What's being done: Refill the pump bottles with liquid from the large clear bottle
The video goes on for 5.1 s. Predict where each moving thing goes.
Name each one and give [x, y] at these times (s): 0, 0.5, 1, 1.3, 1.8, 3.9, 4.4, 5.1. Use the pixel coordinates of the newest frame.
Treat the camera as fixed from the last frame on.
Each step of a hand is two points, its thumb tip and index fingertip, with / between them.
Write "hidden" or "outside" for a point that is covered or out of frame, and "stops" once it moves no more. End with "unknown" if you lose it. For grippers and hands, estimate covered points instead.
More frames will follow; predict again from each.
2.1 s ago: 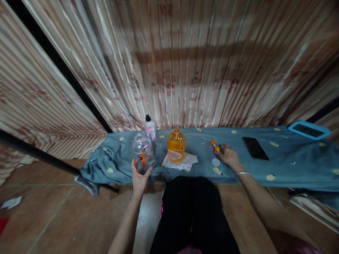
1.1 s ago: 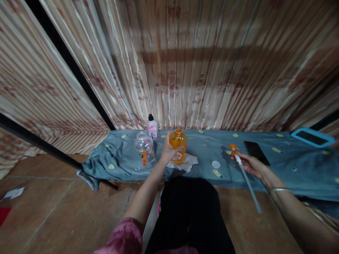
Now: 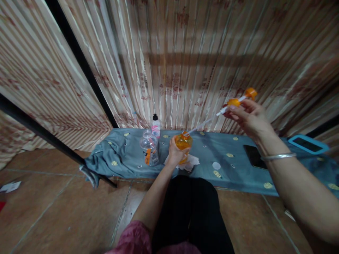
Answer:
orange pump head with tube: [234, 104] [190, 126] [188, 130] stops
right hand: [228, 106]/[228, 105] [185, 131]/[184, 127] [183, 135]/[182, 131] [183, 135]/[182, 132] [183, 136]/[182, 132] [181, 138]/[183, 133] unknown

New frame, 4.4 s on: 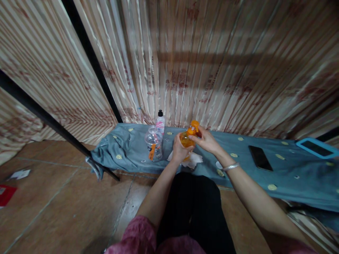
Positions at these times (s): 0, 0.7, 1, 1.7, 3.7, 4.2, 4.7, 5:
orange soap bottle: [187, 145] [186, 145] [186, 144] [187, 144] [189, 145] [192, 146] [193, 146] [196, 148]
orange pump head with tube: [192, 129] [192, 129] [192, 128] [192, 129] [193, 130] [197, 126] [198, 130] [202, 129]
white paper tissue: [192, 162] [192, 162] [192, 162] hidden [189, 141] [191, 135] [193, 142] [195, 142]
left hand: [193, 147]/[183, 134] [193, 146]/[183, 133] [193, 145]/[182, 133] [193, 147]/[182, 134] [192, 144]/[185, 137] [198, 155]/[184, 140] unknown

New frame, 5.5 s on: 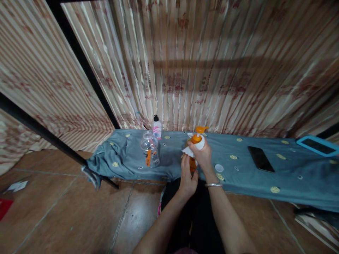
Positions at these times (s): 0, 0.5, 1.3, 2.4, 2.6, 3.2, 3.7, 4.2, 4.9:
orange soap bottle: [194, 152] [193, 154] [194, 151] [190, 149] [191, 150] [193, 148] [189, 150] [184, 151] [181, 146]
orange pump head with tube: [198, 135] [197, 135] [198, 134] [190, 133] [192, 132] [197, 132] [193, 134] [186, 133] [182, 127]
white paper tissue: [193, 147] [192, 155] [192, 147] [193, 150] [194, 146] [192, 168] [191, 169] [194, 165] [179, 169]
left hand: [195, 171]/[190, 155] [188, 164]/[187, 150] [199, 165]/[191, 151] unknown
right hand: [191, 141]/[194, 139] [192, 148]/[196, 142] [189, 140]/[195, 136] [185, 146]/[190, 136] [186, 141]/[192, 133] [188, 154]/[189, 150] [186, 160]/[187, 157] [189, 159]/[189, 158] [185, 157]/[185, 151]

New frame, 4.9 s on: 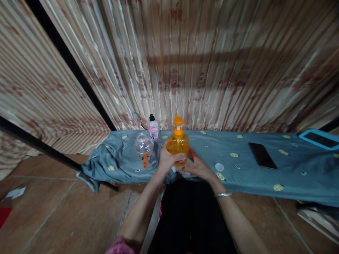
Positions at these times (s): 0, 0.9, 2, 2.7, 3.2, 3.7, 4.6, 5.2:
orange soap bottle: [177, 148] [200, 133] [201, 131] stops
orange pump head with tube: [179, 128] [207, 115] stops
white paper tissue: [179, 170] [185, 167] [184, 166] [187, 167] stops
small white bottle with pink label: [154, 130] [154, 130] [154, 130] [154, 130] [158, 135] [182, 153] [186, 152] [189, 151]
black pump cap: [152, 118] [152, 118] [152, 118] [152, 118] [159, 122] [185, 139] [194, 138] [200, 138]
left hand: [186, 153]/[174, 143] [198, 146]/[189, 135] [174, 156]/[175, 152] [173, 167]/[173, 160] [175, 168]/[175, 161] [174, 170]/[175, 162] [177, 169]/[181, 164] [177, 171]/[180, 171]
right hand: [183, 158]/[184, 151] [200, 137]/[204, 135] [184, 159]/[185, 157] [157, 129]/[159, 122] [155, 124]/[158, 121] [182, 142]/[184, 138] unknown

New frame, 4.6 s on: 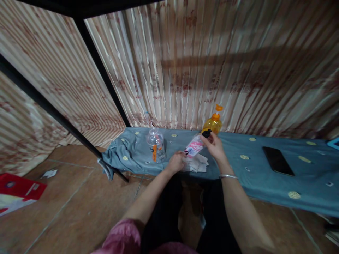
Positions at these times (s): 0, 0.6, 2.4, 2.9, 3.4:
black pump cap: [201, 135] [208, 135] [194, 139] stops
left hand: [184, 165]/[188, 160] [184, 167]/[186, 167] [193, 159]/[187, 150] stops

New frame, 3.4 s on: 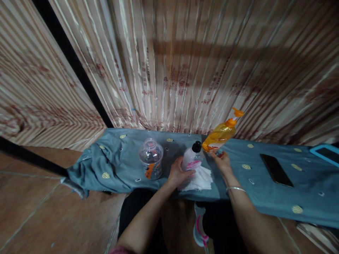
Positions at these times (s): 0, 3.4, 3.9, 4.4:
small white bottle with pink label: [192, 159] [194, 166] hidden hidden
black pump cap: [197, 147] [204, 154] [199, 150] [201, 150]
left hand: [194, 172]/[188, 162] [194, 179]/[189, 167] unknown

